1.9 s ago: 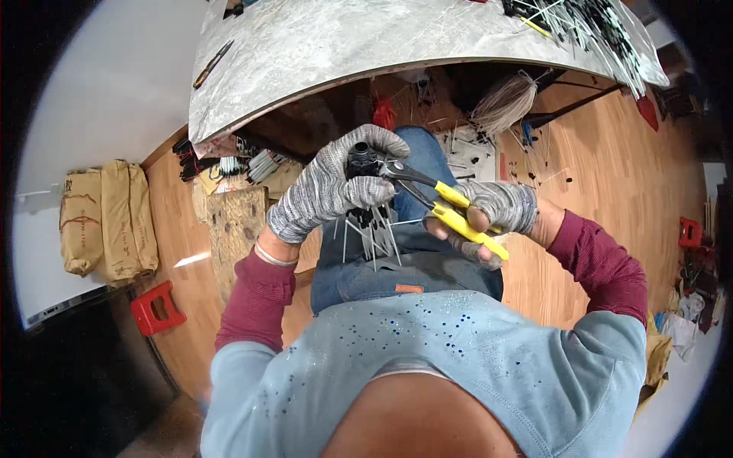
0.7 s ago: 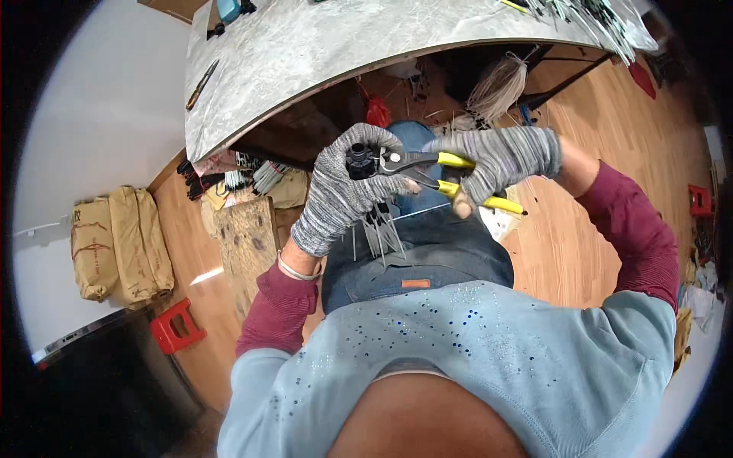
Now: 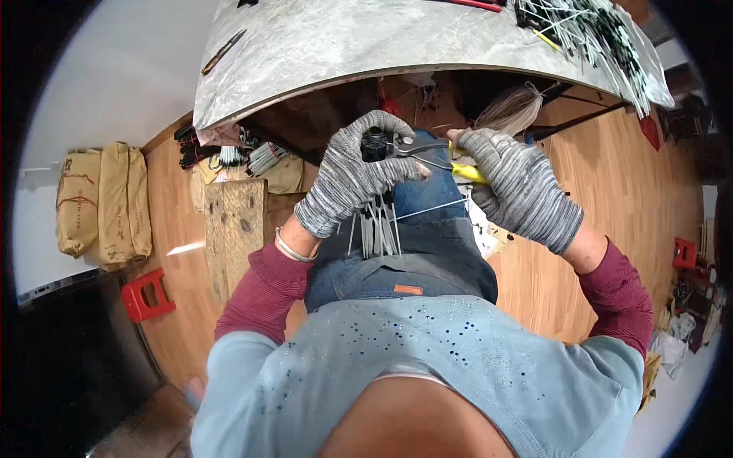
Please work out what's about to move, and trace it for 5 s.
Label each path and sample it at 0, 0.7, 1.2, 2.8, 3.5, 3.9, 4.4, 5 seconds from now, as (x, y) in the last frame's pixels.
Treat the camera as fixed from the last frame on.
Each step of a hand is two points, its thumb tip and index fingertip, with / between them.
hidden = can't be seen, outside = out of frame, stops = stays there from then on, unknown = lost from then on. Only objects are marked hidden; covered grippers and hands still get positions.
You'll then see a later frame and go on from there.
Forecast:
yellow-handled pincers: (444, 157) (450, 193) (450, 200) (411, 134) (458, 158) (455, 208) (458, 208) (462, 212)
umbrella frame with white ribs and black hub: (376, 204) (375, 213) (377, 213) (384, 203) (387, 202) (388, 208) (392, 212) (393, 214)
left hand: (435, 188)/(416, 145) (433, 211)/(417, 182) (432, 217)/(420, 185) (423, 184)/(419, 145) (426, 188)/(418, 154) (429, 203)/(427, 174) (434, 218)/(428, 182) (436, 225)/(427, 184)
right hand: (465, 194)/(468, 153) (477, 231)/(457, 222) (452, 235)/(449, 246) (420, 171)/(426, 129) (491, 179)/(486, 142) (476, 247)/(452, 242) (481, 247)/(458, 236) (483, 248)/(459, 253)

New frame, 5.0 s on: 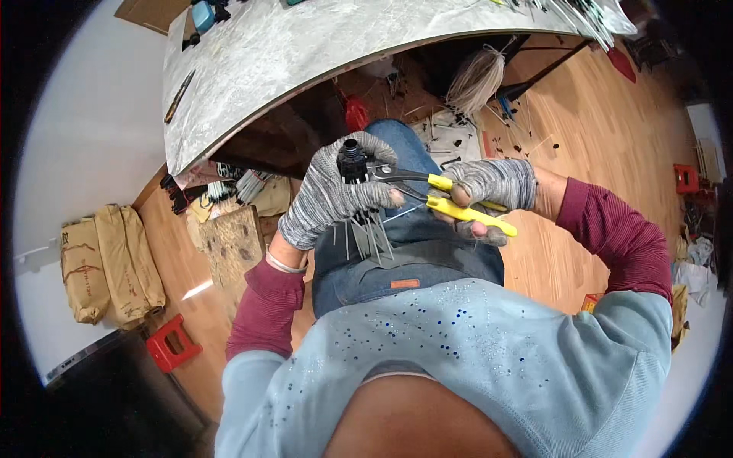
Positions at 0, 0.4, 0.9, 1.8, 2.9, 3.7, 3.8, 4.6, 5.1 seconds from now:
yellow-handled pincers: (432, 191) (422, 173) (405, 140) (420, 179) (417, 188) (412, 182) (415, 174) (417, 169) (423, 174)
umbrella frame with white ribs and black hub: (364, 211) (357, 207) (349, 199) (359, 213) (360, 211) (355, 204) (352, 202) (353, 207) (360, 208)
left hand: (410, 211)/(392, 172) (403, 199)/(383, 162) (392, 184)/(373, 151) (396, 206)/(384, 176) (397, 202)/(382, 176) (387, 193)/(373, 166) (385, 191)/(371, 166) (388, 193)/(381, 174) (392, 185)/(381, 168)
right hand: (459, 222)/(441, 233) (442, 206)/(436, 179) (439, 181)/(427, 127) (448, 218)/(452, 216) (429, 228)/(435, 227) (426, 228)/(432, 220) (427, 218)/(429, 210) (433, 210)/(440, 204) (439, 209)/(440, 202)

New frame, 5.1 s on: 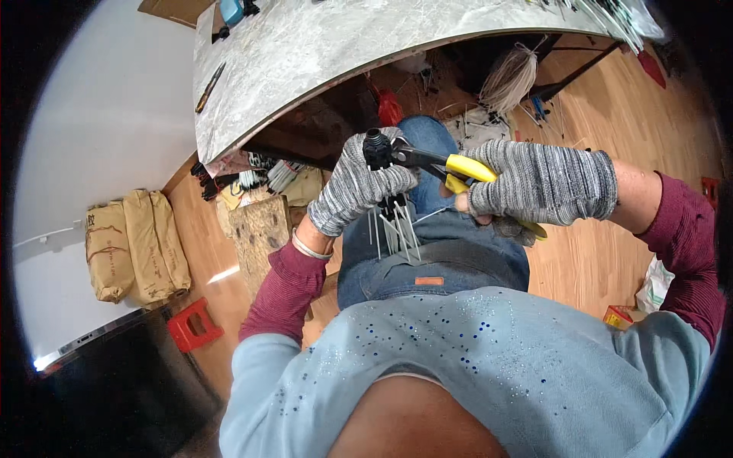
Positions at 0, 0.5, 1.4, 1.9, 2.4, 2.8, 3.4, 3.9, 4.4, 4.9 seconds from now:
yellow-handled pincers: (452, 173) (413, 101) (365, 10) (340, 134) (348, 147) (347, 83) (445, 24) stops
umbrella frame with white ribs and black hub: (389, 204) (290, 201) (259, 202) (300, 194) (309, 193) (309, 183) (304, 202) (351, 197) (411, 125) (398, 180)
left hand: (422, 182)/(411, 165) (270, 171)/(270, 127) (245, 175)/(246, 135) (312, 153)/(303, 114) (329, 155)/(305, 111) (290, 125)/(287, 102) (216, 155)/(223, 149) (252, 151)/(263, 158) (339, 171)/(361, 166) (395, 202)/(379, 170)
right hand: (466, 209)/(468, 202) (423, 138)/(422, 123) (355, 21)/(373, 8) (327, 120)/(374, 163) (317, 124)/(376, 169) (352, 82)/(393, 100) (416, 51)/(390, 27) (460, 159)/(448, 126) (448, 139)/(434, 112) (418, 163)/(409, 158)

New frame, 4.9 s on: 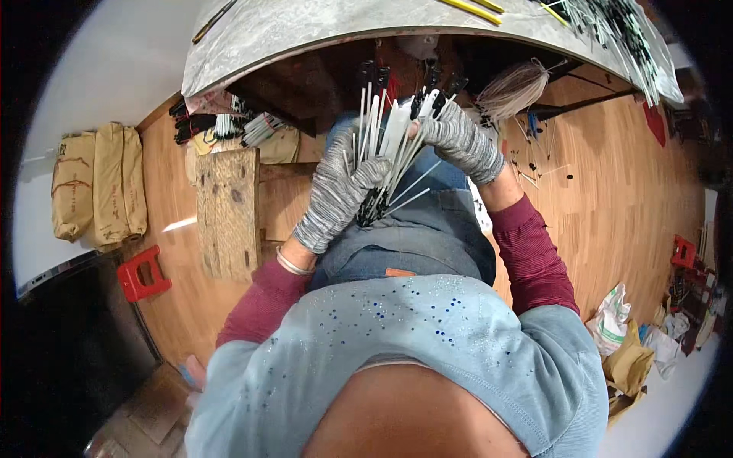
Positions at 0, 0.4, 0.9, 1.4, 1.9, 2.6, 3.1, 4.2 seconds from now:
umbrella frame with white ribs and black hub: (392, 149) (382, 153) (394, 155) (394, 159) (395, 167) (380, 175) (381, 170) (383, 179)
left hand: (384, 171)/(372, 135) (371, 164)/(382, 155) (380, 165)/(383, 165) (374, 161)/(381, 163) (374, 179)/(377, 175) (350, 168)/(357, 167) (363, 177)/(365, 175) (353, 164)/(357, 168)
right hand: (420, 135)/(408, 129) (401, 135)/(394, 133) (407, 152)/(404, 144) (416, 143)/(397, 142) (413, 156)/(407, 145) (395, 160)/(394, 152) (393, 160)/(390, 150) (402, 171)/(397, 157)

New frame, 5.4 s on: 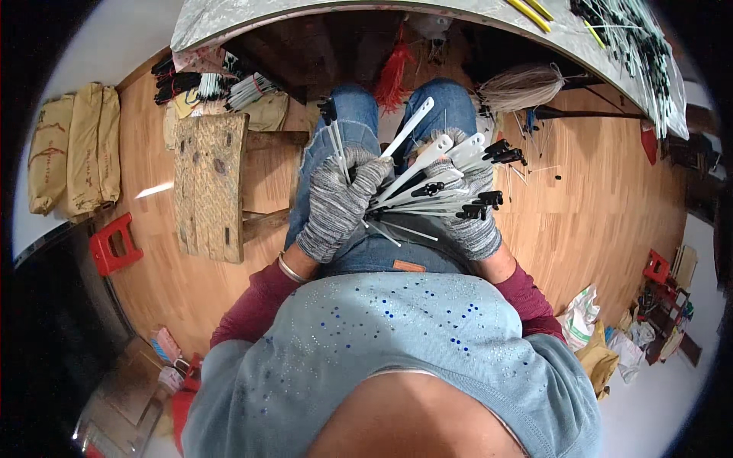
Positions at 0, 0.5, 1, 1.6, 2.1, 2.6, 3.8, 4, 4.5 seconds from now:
umbrella frame with white ribs and black hub: (412, 179) (411, 178) (420, 168) (391, 137) (343, 130) (322, 145) (319, 160) (318, 162) (318, 166)
left hand: (384, 170)/(389, 168) (393, 177)/(395, 178) (395, 181)/(401, 175) (402, 153)/(397, 121) (330, 118)/(336, 102) (282, 145)/(280, 108) (313, 181)/(300, 148) (307, 183)/(292, 150) (301, 183)/(285, 155)
right hand: (438, 183)/(436, 165) (440, 180)/(437, 160) (437, 154)/(433, 136) (409, 115)/(409, 106) (462, 93)/(416, 80) (372, 156)/(361, 150) (362, 167)/(382, 168) (361, 168)/(381, 168) (357, 179)/(373, 181)

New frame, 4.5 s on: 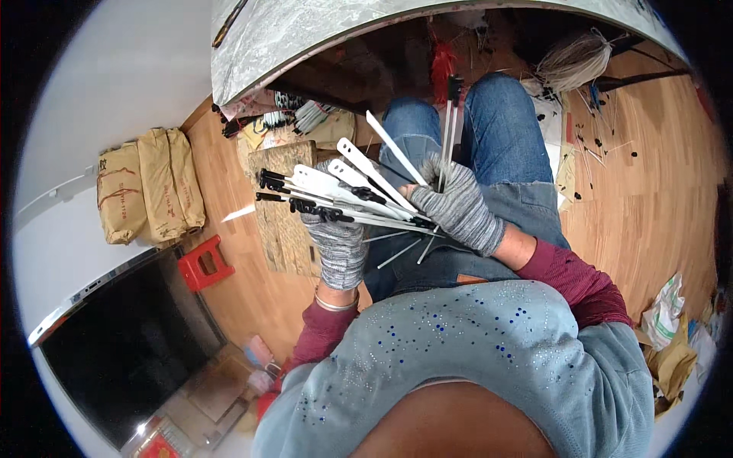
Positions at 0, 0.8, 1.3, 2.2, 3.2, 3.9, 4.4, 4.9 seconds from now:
umbrella frame with white ribs and black hub: (376, 192) (400, 182) (415, 182) (435, 181) (448, 225) (433, 138) (445, 140) (455, 229)
left hand: (364, 209)/(343, 186) (375, 183)/(371, 162) (400, 171)/(398, 150) (436, 174)/(438, 159) (436, 260)/(439, 204) unknown
right hand: (414, 200)/(432, 199) (421, 189)/(418, 192) (430, 202)/(430, 195) (449, 205)/(448, 191) (454, 235)/(462, 220) (455, 147)/(467, 138) (466, 157)/(465, 145) (465, 227)/(462, 212)

